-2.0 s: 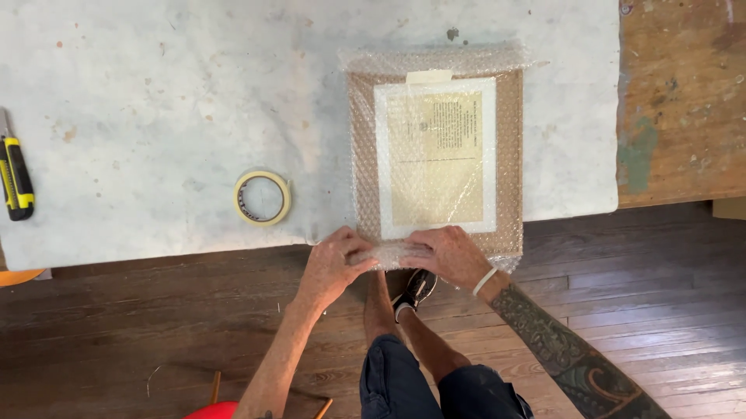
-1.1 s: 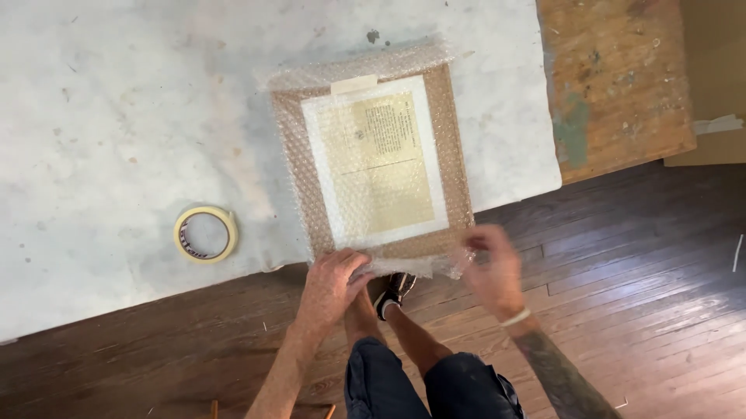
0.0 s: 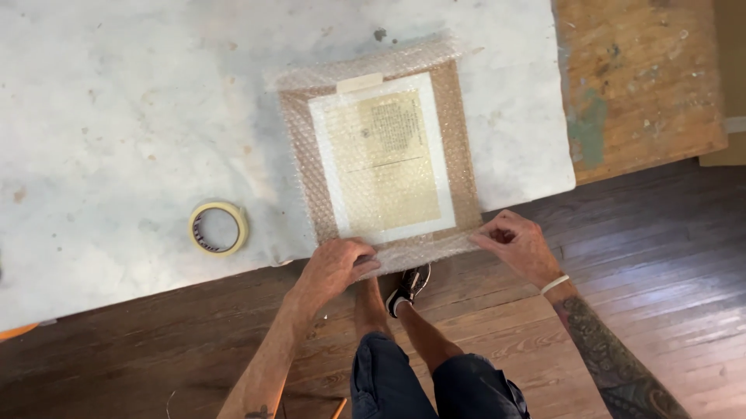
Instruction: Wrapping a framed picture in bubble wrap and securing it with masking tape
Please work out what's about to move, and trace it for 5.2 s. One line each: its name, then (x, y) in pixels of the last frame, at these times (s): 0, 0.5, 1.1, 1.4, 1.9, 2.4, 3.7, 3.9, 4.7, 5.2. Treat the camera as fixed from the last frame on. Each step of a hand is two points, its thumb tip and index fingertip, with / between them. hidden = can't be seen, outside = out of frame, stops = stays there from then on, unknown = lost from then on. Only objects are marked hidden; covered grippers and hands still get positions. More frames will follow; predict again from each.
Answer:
bubble-wrapped framed picture: (380, 157) (379, 159) (379, 156) (381, 156) (383, 162) (382, 162) (385, 160) (386, 163) (397, 167) (390, 159)
left hand: (378, 266)/(374, 263) (379, 263)/(368, 265) (375, 263)/(379, 248) (377, 259)/(374, 258) (400, 289)/(401, 261) (375, 272)/(398, 258) (375, 275)/(391, 257) (365, 278)/(379, 263) (342, 259)/(325, 274) (342, 259)/(328, 273)
right hand: (470, 239)/(477, 232) (417, 272)/(398, 252) (405, 257)/(409, 247) (407, 253)/(420, 245) (403, 254)/(428, 242) (436, 231)/(454, 227) (485, 230)/(492, 223) (487, 233)/(488, 232) (487, 226)/(493, 230) (389, 198)/(403, 195)

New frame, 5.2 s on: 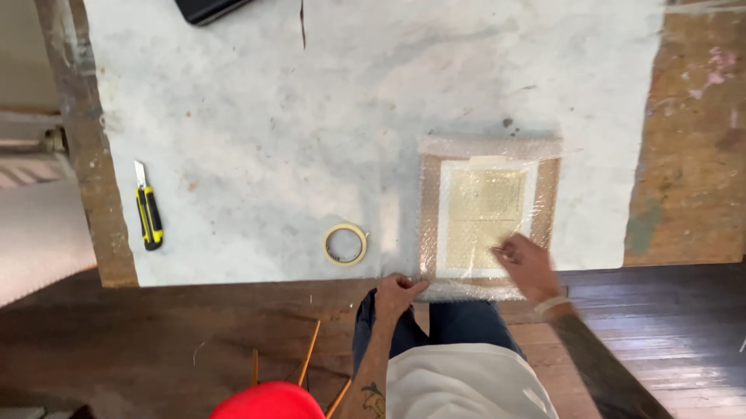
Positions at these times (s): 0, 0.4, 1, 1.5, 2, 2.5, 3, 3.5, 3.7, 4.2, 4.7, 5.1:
roll of masking tape: (345, 244) (343, 243) (343, 261) (363, 286) (363, 289) (365, 286) (373, 284) (377, 282) (379, 279) (381, 285) (321, 249) (325, 248)
strip of masking tape: hidden hidden hidden (377, 269) (392, 268) (399, 265) (402, 264) (401, 264) (406, 260) (409, 274) (517, 250) (556, 284)
left hand: (430, 284)/(411, 290) (420, 284)/(410, 290) (363, 274)/(348, 244) (372, 287)/(377, 262) (382, 281)/(385, 275) (389, 282)/(385, 283) (387, 280)/(388, 275) (397, 271)/(396, 267) (405, 270)/(400, 268) (400, 271)/(405, 280) (343, 252)/(339, 220) (404, 295)/(395, 267)
right hand: (487, 253)/(496, 251) (357, 240)/(354, 241) (360, 260)/(348, 248) (380, 257)/(381, 253) (407, 254)/(406, 253) (412, 249)/(405, 249) (400, 274)/(402, 261) (400, 275)/(402, 266) (405, 273)/(405, 262) (405, 271)/(402, 267) (497, 274)/(502, 229) (537, 320)/(556, 262)

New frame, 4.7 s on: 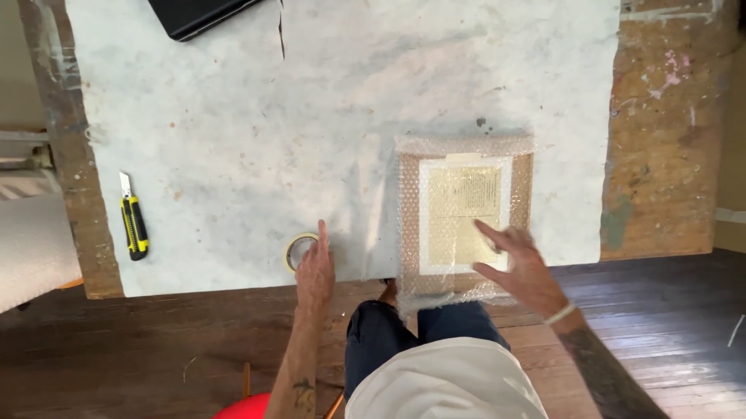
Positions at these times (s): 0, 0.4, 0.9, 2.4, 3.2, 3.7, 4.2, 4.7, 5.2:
strip of masking tape: (490, 243) (531, 276) hidden hidden (490, 278) hidden hidden hidden hidden
left hand: (327, 255)/(321, 223) (387, 295)/(377, 267) (413, 285)/(419, 280) (439, 291)/(438, 285) (442, 288)/(443, 287) (435, 287)/(440, 277) (453, 303)/(457, 291) (475, 281)/(451, 281) (473, 278)/(444, 282)
right hand: (472, 267)/(476, 224) (515, 312)/(531, 255) (477, 309)/(476, 266) (474, 277)/(504, 239) (496, 289)/(525, 251) (479, 280)/(498, 244) (477, 277)/(496, 247) (487, 275)/(510, 245) (535, 276)/(545, 249)

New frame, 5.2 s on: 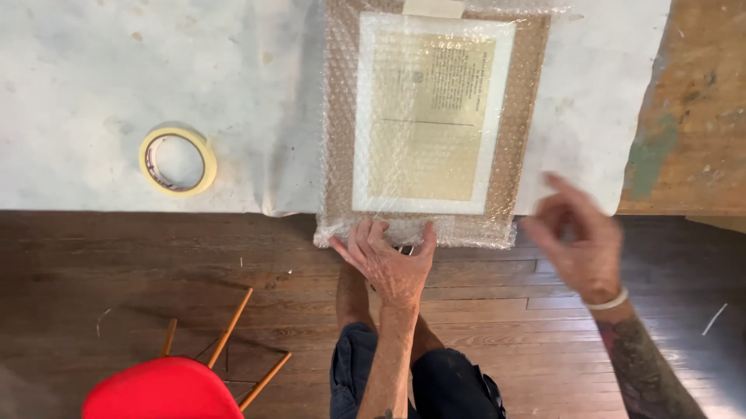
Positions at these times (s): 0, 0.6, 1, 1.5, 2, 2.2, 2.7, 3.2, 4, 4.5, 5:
strip of masking tape: hidden (419, 215) (420, 213) (395, 219) (405, 217) (405, 217) (404, 217) (407, 217) (411, 221) (410, 220) (401, 222)
left hand: (429, 223)/(382, 223) (429, 225)/(380, 217) (424, 225)/(378, 217) (417, 225)/(365, 207) (415, 222)/(384, 214) (426, 243)/(387, 215) (412, 238)/(385, 215) (415, 238)/(386, 215) (403, 243)/(390, 219) (380, 235)/(393, 218) (339, 255)/(308, 228)
right hand: (524, 224)/(549, 179) (419, 239)/(405, 197) (422, 232)/(421, 175) (395, 230)/(398, 191) (400, 219)/(416, 198) (400, 218)/(420, 206) (401, 217)/(424, 207) (414, 209)/(438, 206) (448, 242)/(425, 223) (446, 239)/(424, 224) (477, 253)/(488, 227)

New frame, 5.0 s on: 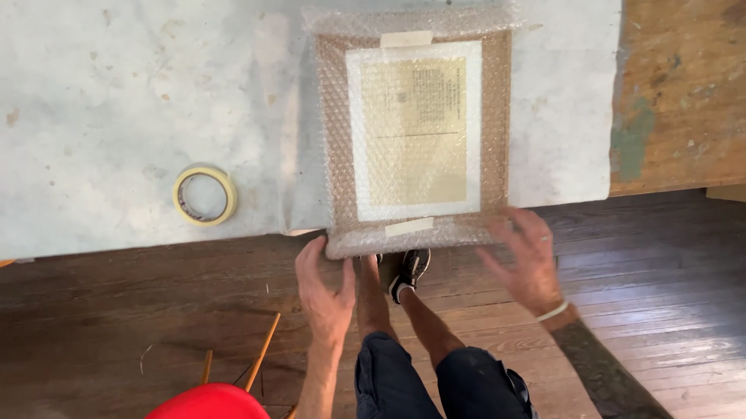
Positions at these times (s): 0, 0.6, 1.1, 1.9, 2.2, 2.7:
bubble-wrapped framed picture: (414, 130) (409, 131) (409, 132) (406, 123) (405, 120) (399, 145)
left hand: (349, 261)/(320, 240) (335, 236)/(316, 226) (344, 242)/(306, 228) (333, 48)/(334, 12) (337, 34)/outside (407, 17)/(396, 6)
right hand: (477, 246)/(482, 220) (497, 223)/(510, 213) (512, 227)/(523, 215) (426, 61)/outside (467, 57)/(495, 3) (411, 226)/(411, 240)

